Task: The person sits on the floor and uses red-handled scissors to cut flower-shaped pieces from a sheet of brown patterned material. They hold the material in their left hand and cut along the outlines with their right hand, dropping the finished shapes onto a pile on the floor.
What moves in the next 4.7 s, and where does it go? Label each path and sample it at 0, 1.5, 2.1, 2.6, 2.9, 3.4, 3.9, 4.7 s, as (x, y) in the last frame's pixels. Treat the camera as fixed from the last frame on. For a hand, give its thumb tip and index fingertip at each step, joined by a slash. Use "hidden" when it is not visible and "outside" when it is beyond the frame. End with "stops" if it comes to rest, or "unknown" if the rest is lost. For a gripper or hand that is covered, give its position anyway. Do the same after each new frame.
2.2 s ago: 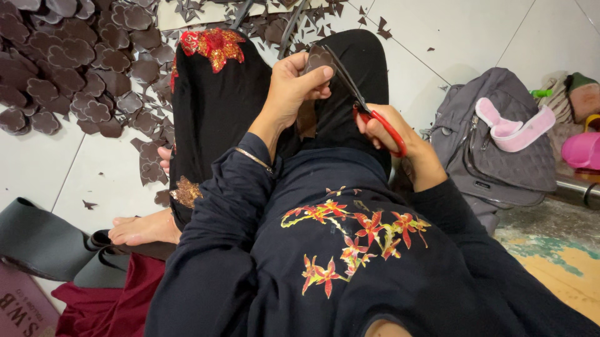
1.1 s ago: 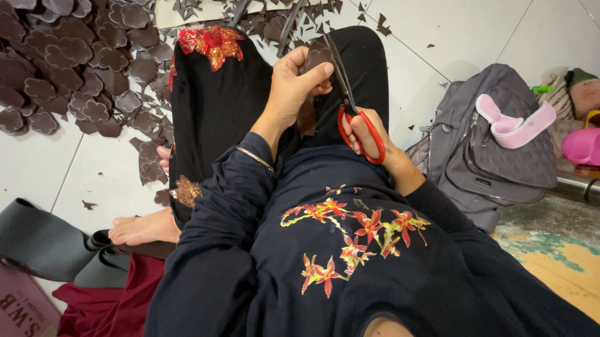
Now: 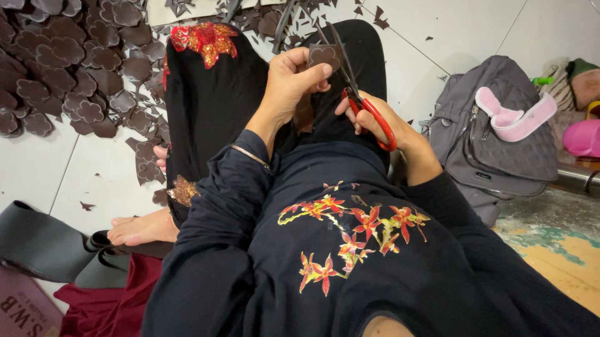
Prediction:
red-handled scissors: (356, 95) (358, 99) (362, 99) (361, 99) (361, 101) (361, 100) (362, 103) (369, 104)
small brown flower-shaped piece: (324, 57) (321, 60) (316, 51) (320, 57) (316, 59) (318, 60) (317, 60) (322, 69)
right hand: (362, 114)/(342, 113) (367, 113)/(360, 123) (363, 111)/(364, 124) (370, 117)/(355, 122) (368, 117)/(354, 122) (365, 117)/(358, 123) (360, 116)/(365, 129) (376, 117)/(375, 129)

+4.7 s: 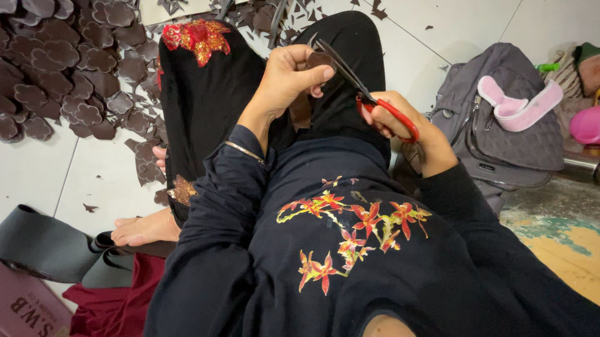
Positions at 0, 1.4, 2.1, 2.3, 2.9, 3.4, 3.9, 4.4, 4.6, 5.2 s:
red-handled scissors: (368, 96) (354, 43) (335, 77) (334, 77) (334, 80) (335, 79) (344, 72) (353, 65) (353, 66) (391, 67)
small brown flower-shaped piece: (320, 63) (304, 33) (303, 34) (305, 34) (309, 40) (310, 42) (295, 34) hidden hidden hidden
brown strip with flower outlines: (301, 110) (301, 110) (301, 110) (301, 110) (301, 110) (301, 110) (301, 110) (301, 110) (302, 94) (346, 61)
left hand: (330, 71)/(325, 70) (311, 35)/(302, 17) (307, 34)/(300, 18) (309, 33)/(301, 19) (313, 40)/(305, 30) (314, 43)/(306, 34) (297, 32)/(291, 17) outside (305, 75)/(277, 29) (322, 71)/(317, 34)
right hand: (376, 110)/(375, 122) (342, 51)/(332, 62) (331, 87)/(320, 95) (330, 89)/(319, 94) (340, 88)/(324, 106) (348, 82)/(316, 104) (366, 55)/(321, 91) (365, 51)/(329, 81) (361, 57)/(329, 82) (363, 86)/(354, 83)

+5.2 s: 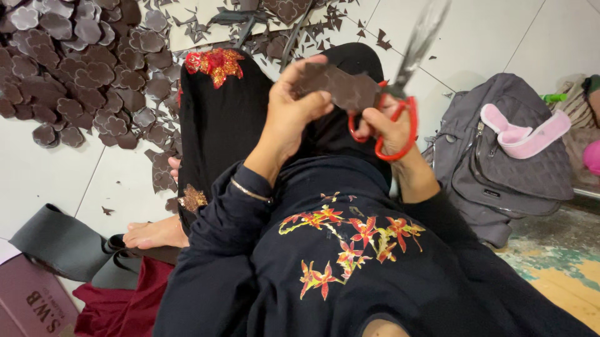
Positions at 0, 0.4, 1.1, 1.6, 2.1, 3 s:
red-handled scissors: (395, 93) (453, 91) (368, 141) (371, 145) (372, 146) (384, 142)
brown strip with flower outlines: (337, 87) (373, 98) (378, 62) (376, 65) (373, 68) (395, 76)
left hand: (327, 95)/(324, 62) (342, 111)/(350, 102) (344, 106)/(332, 83) (349, 110)/(333, 85) (348, 111)/(332, 86) (348, 117)/(326, 86)
right hand: (367, 109)/(359, 107) (412, 112)/(405, 101) (374, 183)/(343, 143) (395, 184)/(352, 153) (397, 182)/(359, 160) (410, 177)/(383, 162)

